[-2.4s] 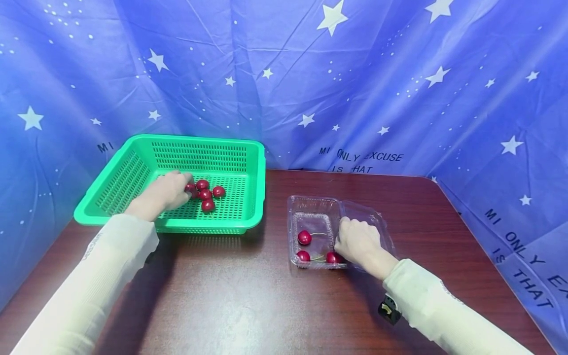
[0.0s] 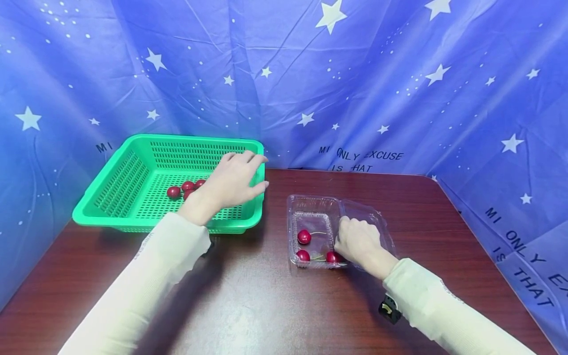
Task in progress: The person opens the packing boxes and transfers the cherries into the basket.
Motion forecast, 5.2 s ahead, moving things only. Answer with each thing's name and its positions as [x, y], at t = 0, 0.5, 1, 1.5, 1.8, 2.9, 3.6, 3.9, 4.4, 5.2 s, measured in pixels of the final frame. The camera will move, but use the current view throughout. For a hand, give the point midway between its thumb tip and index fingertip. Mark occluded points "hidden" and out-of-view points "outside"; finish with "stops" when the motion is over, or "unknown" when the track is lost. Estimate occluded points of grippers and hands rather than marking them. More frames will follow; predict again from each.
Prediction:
left hand: [275, 173] [305, 211] [317, 232] [318, 241] [319, 242] [318, 241] [320, 239] [320, 237] [320, 230] [313, 215]

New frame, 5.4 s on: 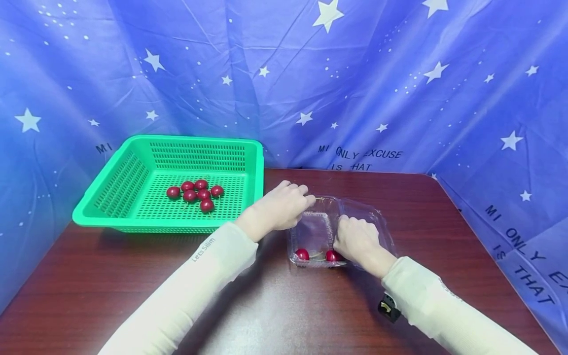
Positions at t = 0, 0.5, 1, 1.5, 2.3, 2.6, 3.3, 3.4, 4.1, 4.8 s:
left hand: [311, 209] [301, 192] [280, 177] [254, 164] [219, 172] [218, 181] [216, 183] [215, 183] [215, 179] [217, 177]

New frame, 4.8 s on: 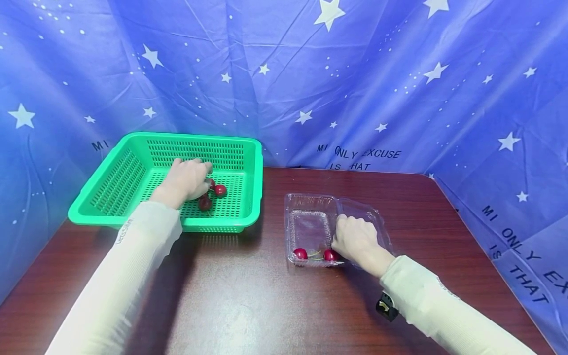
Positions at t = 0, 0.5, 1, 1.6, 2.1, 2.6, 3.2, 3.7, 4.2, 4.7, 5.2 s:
left hand: [216, 176] [227, 170] [267, 173] [297, 213] [312, 234] [318, 252] [312, 255] [312, 255] [319, 253] [318, 251] [322, 248]

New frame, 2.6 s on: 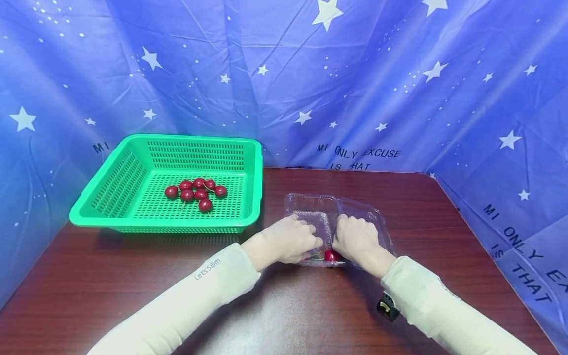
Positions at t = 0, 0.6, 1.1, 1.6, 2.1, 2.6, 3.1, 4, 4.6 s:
left hand: [318, 252] [313, 255] [312, 256] [319, 253] [319, 251] [322, 248] [322, 241] [317, 206] [305, 190]

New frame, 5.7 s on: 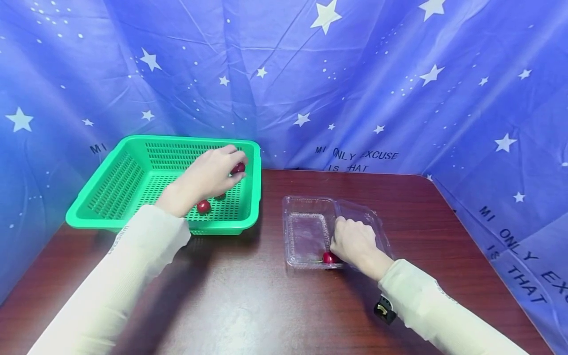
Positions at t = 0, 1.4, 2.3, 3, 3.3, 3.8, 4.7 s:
red cherry: [239, 168] [214, 183] [213, 190] [216, 200] stops
left hand: [251, 173] [221, 186] [220, 192] [218, 192] [221, 189] [229, 180] [287, 204]

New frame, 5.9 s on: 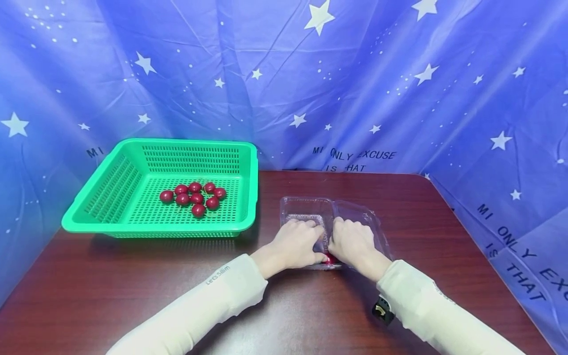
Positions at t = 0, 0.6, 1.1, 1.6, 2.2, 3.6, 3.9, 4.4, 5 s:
red cherry: [328, 259] [327, 257] [323, 247] [321, 245] [318, 246] [318, 239] [316, 231] [309, 219] [295, 201]
left hand: [329, 250] [332, 253] [330, 249] [326, 248] [325, 246] [326, 237] [323, 231] [317, 220] [304, 202]

